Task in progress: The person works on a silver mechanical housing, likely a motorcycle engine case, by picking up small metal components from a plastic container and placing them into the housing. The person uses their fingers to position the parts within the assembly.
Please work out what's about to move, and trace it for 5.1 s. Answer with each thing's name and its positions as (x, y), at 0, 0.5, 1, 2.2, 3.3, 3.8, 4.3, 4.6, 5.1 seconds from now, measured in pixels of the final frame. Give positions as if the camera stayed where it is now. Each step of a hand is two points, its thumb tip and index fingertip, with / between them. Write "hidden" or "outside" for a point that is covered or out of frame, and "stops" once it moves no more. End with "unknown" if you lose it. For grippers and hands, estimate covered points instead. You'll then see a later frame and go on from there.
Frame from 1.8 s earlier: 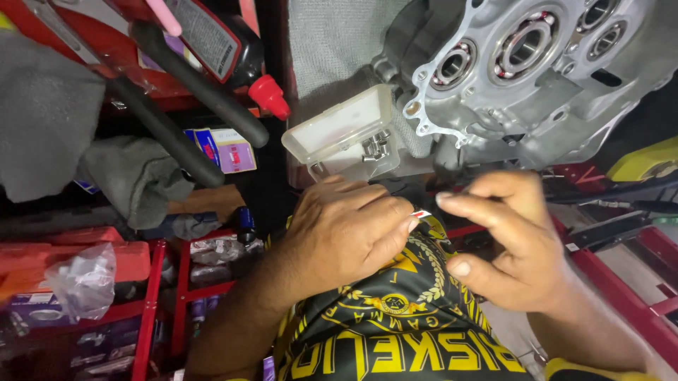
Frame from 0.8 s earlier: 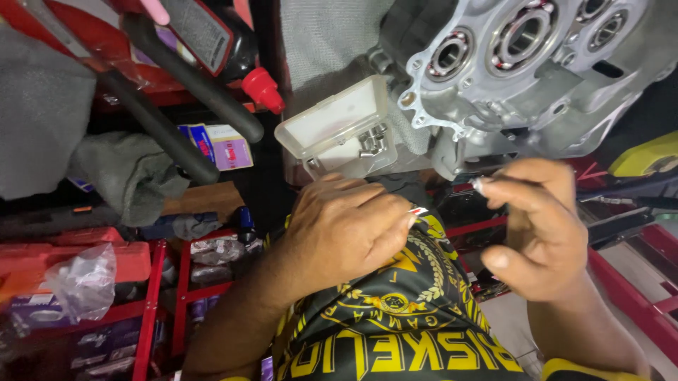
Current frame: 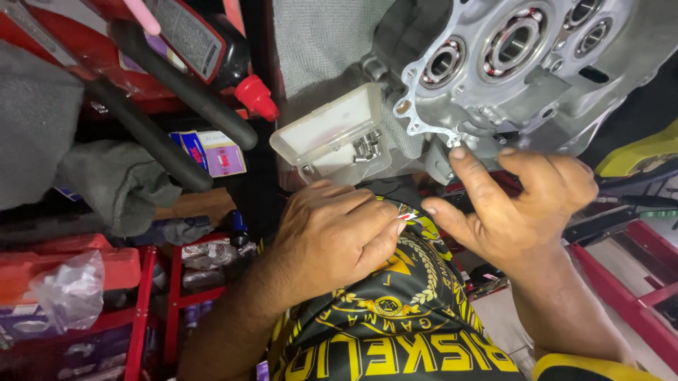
small red and white sealant tube: (406, 217) (405, 215) (409, 219) (411, 220) (410, 223) (421, 250) outside outside outside
left hand: (398, 220)/(383, 223) (400, 220)/(388, 219) (404, 223)/(389, 223) (406, 223)/(386, 226) (406, 226)/(388, 227) (418, 257)/(399, 263) outside outside outside
right hand: (421, 205)/(456, 149) (426, 208)/(460, 151) (429, 212)/(461, 152) (428, 220)/(457, 162) (420, 226)/(451, 172) (424, 242)/(451, 190) outside/(450, 349) outside outside

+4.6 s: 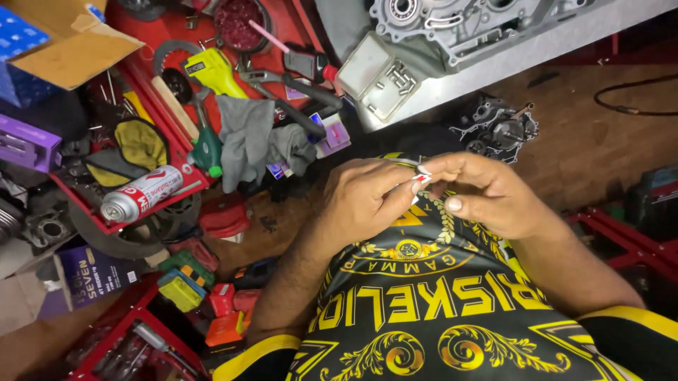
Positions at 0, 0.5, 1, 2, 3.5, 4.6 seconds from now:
small red and white sealant tube: (420, 180) (376, 175) (391, 112) (399, 110) stops
left hand: (414, 182)/(420, 181) (376, 178)/(375, 177) (387, 117)/(389, 121) (396, 114)/(399, 120) (395, 107)/(398, 118) (392, 108)/(395, 116)
right hand: (446, 206)/(422, 172) (450, 182)/(428, 143) (454, 63)/(439, 12) (453, 68)/(438, 20) (465, 59)/(447, 17) (466, 61)/(457, 19)

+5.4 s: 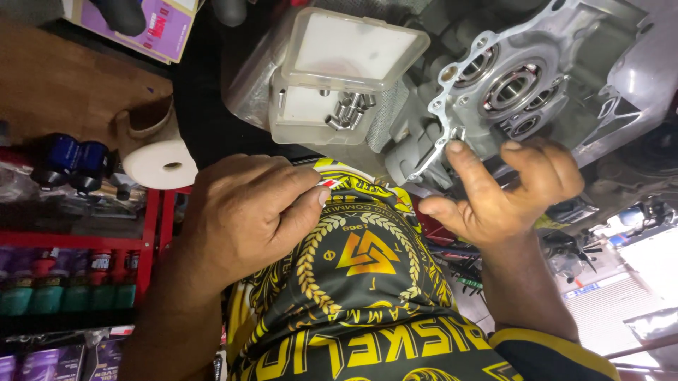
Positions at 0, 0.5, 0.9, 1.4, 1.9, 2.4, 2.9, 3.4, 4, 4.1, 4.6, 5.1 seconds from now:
small red and white sealant tube: (327, 184) (326, 184) (327, 184) (332, 181) (336, 181) (337, 176) (338, 177) (339, 176) (328, 177) stops
left hand: (320, 184)/(311, 195) (316, 183)/(306, 196) (317, 182)/(307, 196) (324, 179)/(312, 194) (328, 177)/(315, 193) (328, 175)/(318, 189) (328, 173)/(319, 188) (327, 174)/(318, 188) (317, 175)/(305, 191) (316, 175)/(304, 190) (314, 174)/(305, 191) (320, 180)/(310, 192)
right hand: (419, 207)/(454, 138) (419, 198)/(462, 137) (421, 198)/(461, 141) (425, 202)/(461, 148) (431, 201)/(463, 155) (439, 197)/(469, 157) (449, 194)/(472, 158) (449, 196)/(482, 148) (436, 197)/(470, 117) (435, 196)/(474, 117) (434, 189)/(477, 125) (433, 194)/(473, 134)

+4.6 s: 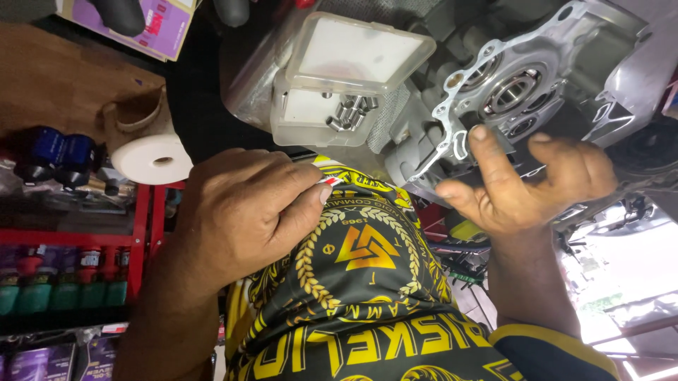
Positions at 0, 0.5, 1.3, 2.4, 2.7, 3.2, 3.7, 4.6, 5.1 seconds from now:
small red and white sealant tube: (329, 181) (334, 184) outside outside outside outside (261, 262) (286, 181) (284, 181)
left hand: (317, 179)/(308, 196) (323, 185)/(313, 198) outside outside outside outside (260, 271)/(252, 270) (284, 178)/(268, 187) (285, 177)/(253, 188)
right hand: (435, 193)/(478, 129) (433, 197)/(474, 137) (490, 317)/(510, 300) outside outside outside (405, 283)/(449, 246) (415, 242)/(461, 194) (439, 220)/(486, 170)

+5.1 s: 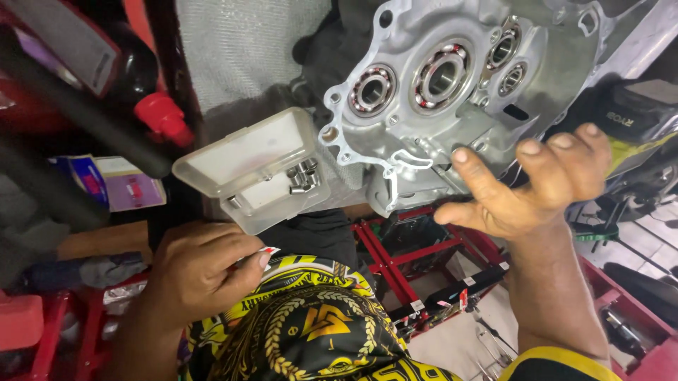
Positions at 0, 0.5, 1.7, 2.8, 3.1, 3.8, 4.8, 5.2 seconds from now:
left hand: (265, 248)/(243, 269) (262, 246)/(244, 265) (261, 249)/(251, 262) (262, 248)/(251, 263) (263, 248)/(256, 259) stops
right hand: (434, 223)/(463, 148) (427, 220)/(458, 151) (443, 222)/(468, 148) (447, 225)/(478, 151) (436, 231)/(467, 159) (457, 217)/(496, 130) (477, 191)/(509, 121) (478, 191)/(512, 120)

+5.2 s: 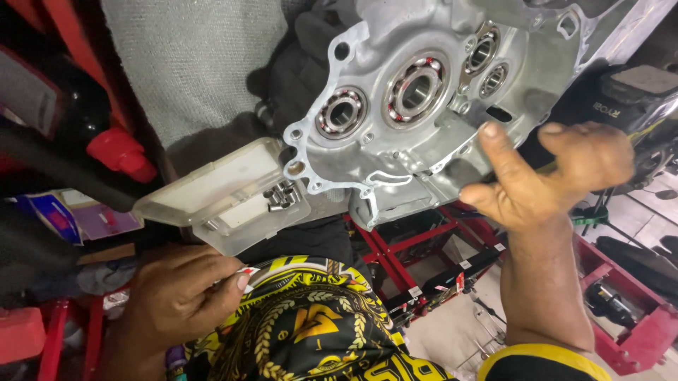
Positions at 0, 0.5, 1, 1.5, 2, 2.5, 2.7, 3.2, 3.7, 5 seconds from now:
small red and white sealant tube: (247, 272) (246, 272) (246, 273) (246, 272) (247, 273) (246, 275) (288, 346) outside outside (231, 279)
left hand: (242, 271)/(238, 277) (243, 271)/(238, 278) (245, 273)/(236, 283) (245, 272)/(237, 281) (245, 271)/(238, 280) (251, 280)/(249, 281) (290, 347)/(286, 343) outside outside (231, 272)/(201, 299)
right hand: (459, 203)/(492, 127) (459, 204)/(487, 130) (427, 239)/(455, 161) (419, 254)/(443, 168) (428, 252)/(451, 171) (437, 283)/(448, 238) (409, 345)/(423, 320) outside outside (375, 298)/(388, 230)

